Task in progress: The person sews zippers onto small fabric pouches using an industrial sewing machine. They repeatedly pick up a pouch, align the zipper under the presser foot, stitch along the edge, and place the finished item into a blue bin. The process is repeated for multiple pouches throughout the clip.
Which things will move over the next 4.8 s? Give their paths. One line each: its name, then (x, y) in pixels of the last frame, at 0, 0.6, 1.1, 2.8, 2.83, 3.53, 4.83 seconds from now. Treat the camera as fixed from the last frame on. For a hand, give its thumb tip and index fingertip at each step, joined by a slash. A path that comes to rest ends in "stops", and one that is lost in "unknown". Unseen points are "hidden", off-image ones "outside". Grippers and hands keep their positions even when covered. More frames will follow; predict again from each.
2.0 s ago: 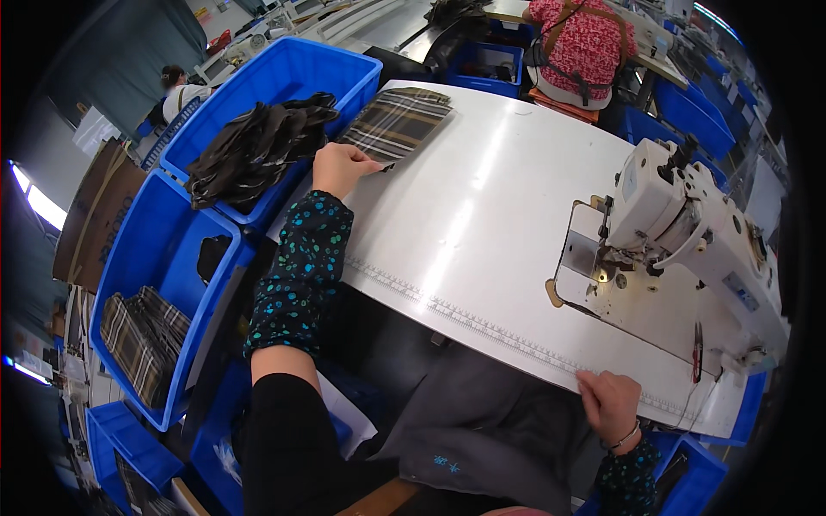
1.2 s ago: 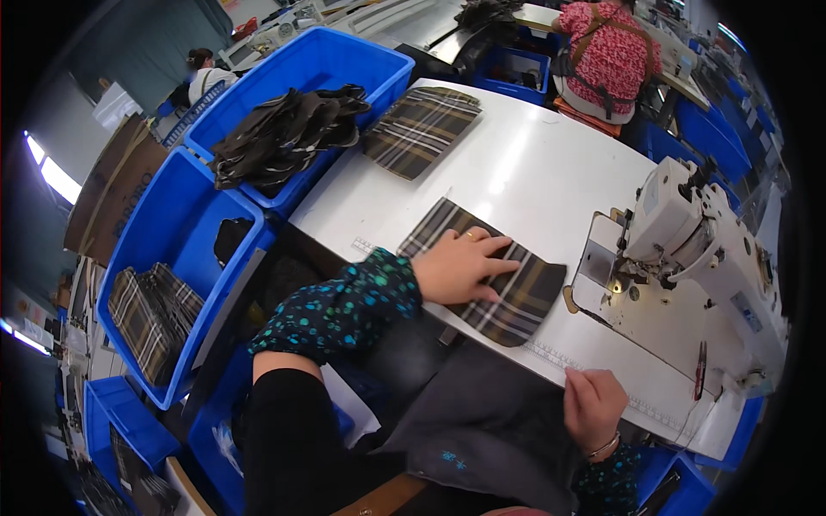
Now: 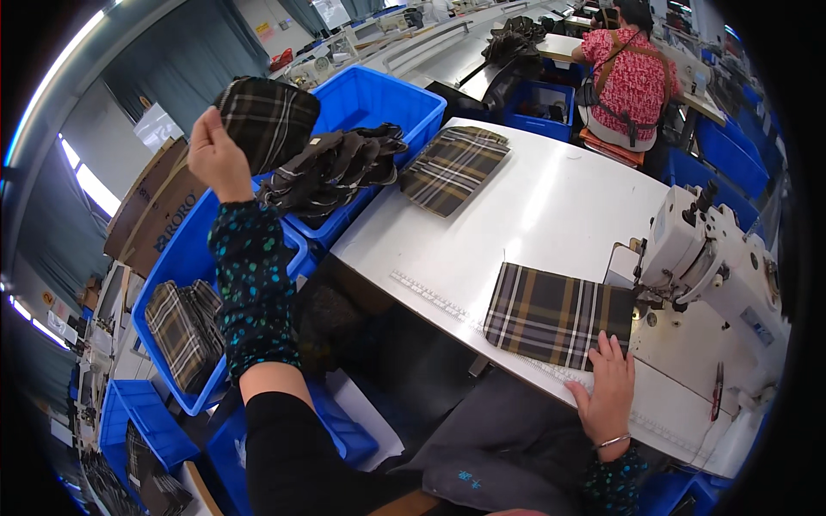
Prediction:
plaid fabric panel: (558, 317) (568, 320) (568, 320) (568, 320) (568, 320) (568, 320) (563, 373)
dark-lined zippered pouch piece: (265, 124) (478, 401) (527, 442) (563, 323) stops
left hand: (217, 110)/(223, 109) (380, 279)/(428, 323) (534, 408)/(513, 424) (448, 335)/(460, 313) (448, 326)/(461, 303) (607, 319)/(605, 308) (613, 313)/(606, 303)
right hand: (571, 384)/(594, 355) (535, 460)/(544, 426) (525, 442)/(522, 435) (623, 396)/(632, 389) (617, 384)/(625, 376) (586, 389)/(590, 375) (603, 373)/(613, 362)

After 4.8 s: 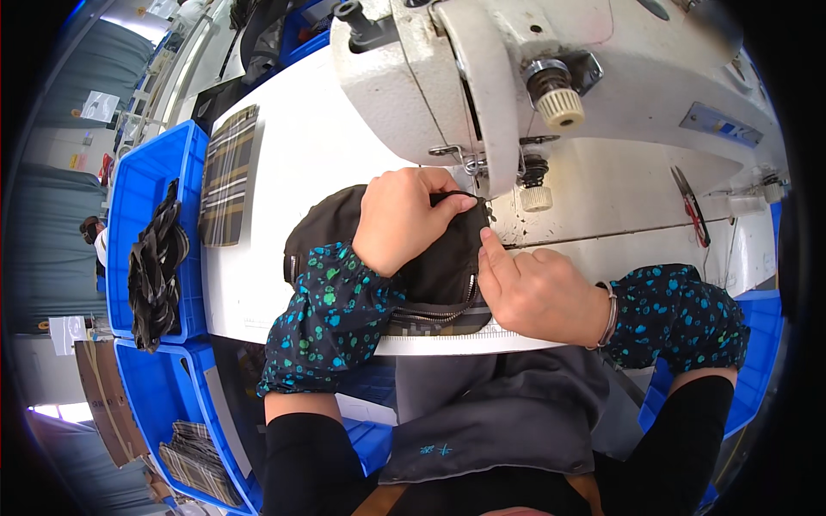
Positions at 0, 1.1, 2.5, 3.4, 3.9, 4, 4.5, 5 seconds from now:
plaid fabric panel: (436, 325) (438, 292) hidden (327, 258) (335, 256) (334, 255) (369, 280) (406, 305)
dark-lined zippered pouch piece: (400, 262) (393, 225) (385, 216) (373, 200) (372, 197) (370, 195) (366, 214) (370, 216)
left hand: (467, 200)/(452, 195) (461, 178)/(459, 151) (474, 246)/(481, 232) (458, 238)/(472, 223) (450, 237)/(478, 215) (449, 235)/(473, 211) (459, 206)/(467, 185) (451, 217)/(465, 193)
right hand: (501, 280)/(506, 260) (500, 245)/(492, 221) (502, 291)/(495, 265) (496, 271)/(487, 247) (493, 271)/(485, 249) (492, 267)/(480, 243) (493, 234)/(481, 210) (487, 241)/(486, 231)

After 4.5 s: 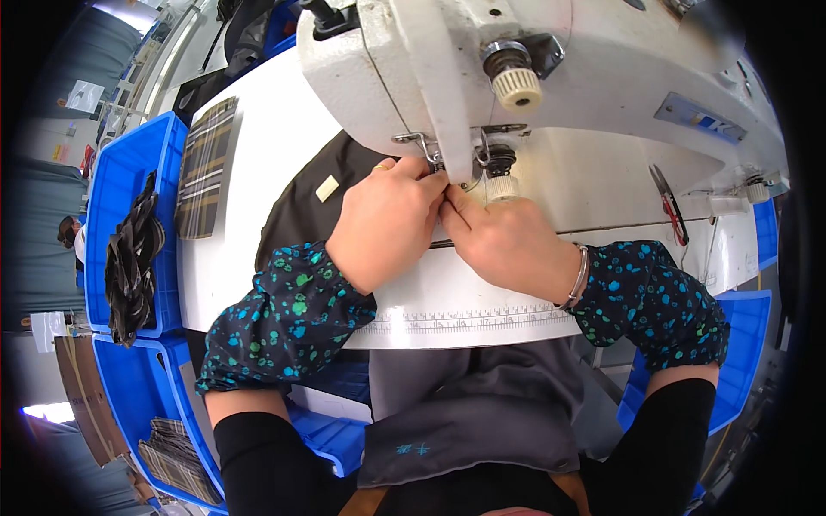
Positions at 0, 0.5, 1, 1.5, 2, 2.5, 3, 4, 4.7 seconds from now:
plaid fabric panel: (333, 272) (367, 297) (401, 321) (401, 319) (433, 337) (433, 347) (433, 307) (424, 272) (408, 259)
dark-lined zippered pouch piece: (338, 206) (342, 209) (375, 262) (374, 257) (380, 269) (383, 263) (380, 237) (375, 210) (376, 196)
left hand: (431, 200)/(441, 179) (423, 210)/(438, 187) (434, 220)/(441, 183) (405, 188)/(396, 196) (420, 245)/(443, 216) (441, 266)/(452, 233) (443, 220)/(443, 199) (426, 207)/(441, 194) (363, 150)/(347, 137)
right hand: (466, 229)/(454, 205) (460, 235)/(459, 225) (468, 230)/(463, 216) (473, 221)/(458, 200) (460, 258)/(464, 249) (471, 320)/(466, 295) (475, 285)/(473, 260) (468, 282)/(464, 256) (458, 246)/(459, 232)

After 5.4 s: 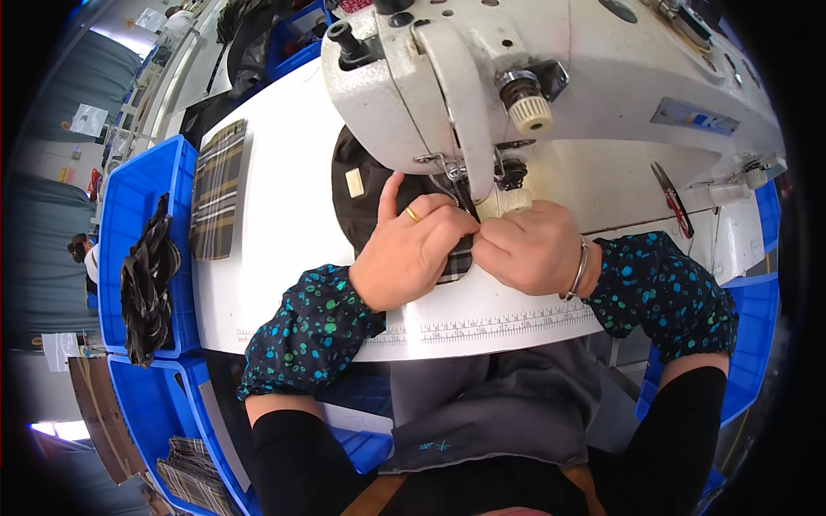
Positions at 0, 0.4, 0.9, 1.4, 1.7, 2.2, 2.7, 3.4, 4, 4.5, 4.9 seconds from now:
plaid fabric panel: (454, 263) (449, 268) hidden hidden hidden hidden hidden hidden (427, 270) (438, 268) hidden
dark-lined zippered pouch piece: (387, 196) (388, 195) (391, 203) (395, 206) (385, 184) (380, 169) (378, 175) (366, 207) (363, 224) stops
left hand: (442, 249)/(469, 224) (430, 243)/(447, 232) (438, 283)/(460, 258) (450, 279)/(471, 257) (437, 239)/(460, 220) (435, 219)/(452, 198) (433, 225)/(458, 200) (441, 235)/(450, 201) (429, 228)/(436, 210) (427, 249)/(447, 206) (439, 244)/(459, 217)
right hand: (492, 253)/(496, 249) (487, 257)/(490, 251) (488, 284)/(491, 272) (491, 300)/(496, 294) (482, 259)/(464, 236) (479, 240)/(457, 210) (478, 243)/(461, 215) (475, 238)/(460, 216) (471, 259)/(470, 251) (474, 267)/(481, 263) (472, 275)/(475, 263)

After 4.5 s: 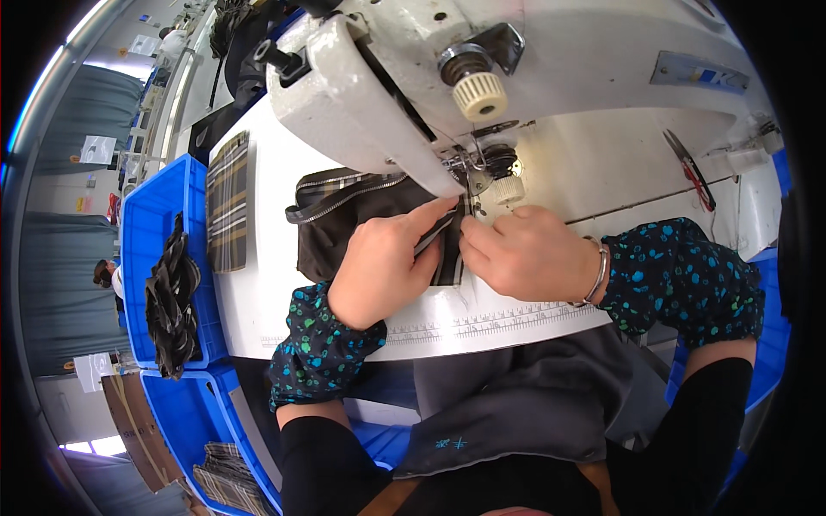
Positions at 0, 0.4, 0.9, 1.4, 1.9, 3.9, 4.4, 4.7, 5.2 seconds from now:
plaid fabric panel: (447, 262) hidden hidden hidden hidden hidden hidden hidden (436, 295)
dark-lined zippered pouch piece: (368, 226) (368, 226) (370, 229) (367, 224) (372, 229) (360, 209) (352, 207) (350, 208) (396, 272)
left hand: (434, 244)/(450, 198) (446, 237)/(464, 208) (453, 238)/(463, 212) (436, 238)/(453, 207) (442, 247)/(466, 207) (438, 211)/(453, 195) (430, 200)/(450, 180) (424, 199)/(444, 178) (431, 227)/(441, 194)
right hand: (484, 258)/(491, 253) (484, 266)/(485, 254) (488, 268)/(487, 257) (489, 257)/(481, 238) (494, 275)/(484, 253) (490, 248)/(477, 220) (492, 253)/(476, 223) (489, 252)/(475, 226) (470, 265)/(467, 250)

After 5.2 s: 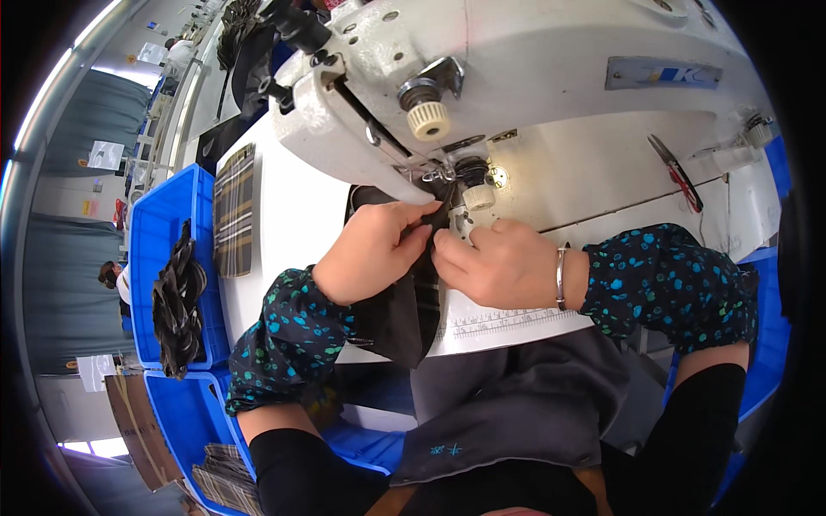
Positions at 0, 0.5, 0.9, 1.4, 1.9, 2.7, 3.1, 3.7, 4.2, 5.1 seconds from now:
dark-lined zippered pouch piece: (391, 277) (404, 282) (405, 278) (412, 281) (414, 270) (411, 263) (411, 257) (404, 226) (405, 219) (392, 193)
left hand: (424, 236)/(434, 205) (426, 247)/(435, 207) (422, 234)/(431, 212) (459, 253)/(464, 234) (457, 247)/(461, 222) (439, 289)/(448, 272) (444, 275)/(453, 257) (444, 235)/(439, 219) (444, 289)/(454, 265) (428, 242)/(451, 218)
right hand: (461, 271)/(459, 257) (468, 299)/(457, 275) (472, 300)/(462, 275) (488, 309)/(479, 284) (488, 277)/(481, 253) (496, 329)/(492, 305) (498, 314)/(491, 289) (487, 244)/(492, 243) (491, 293)/(499, 291) (487, 247)/(494, 244)

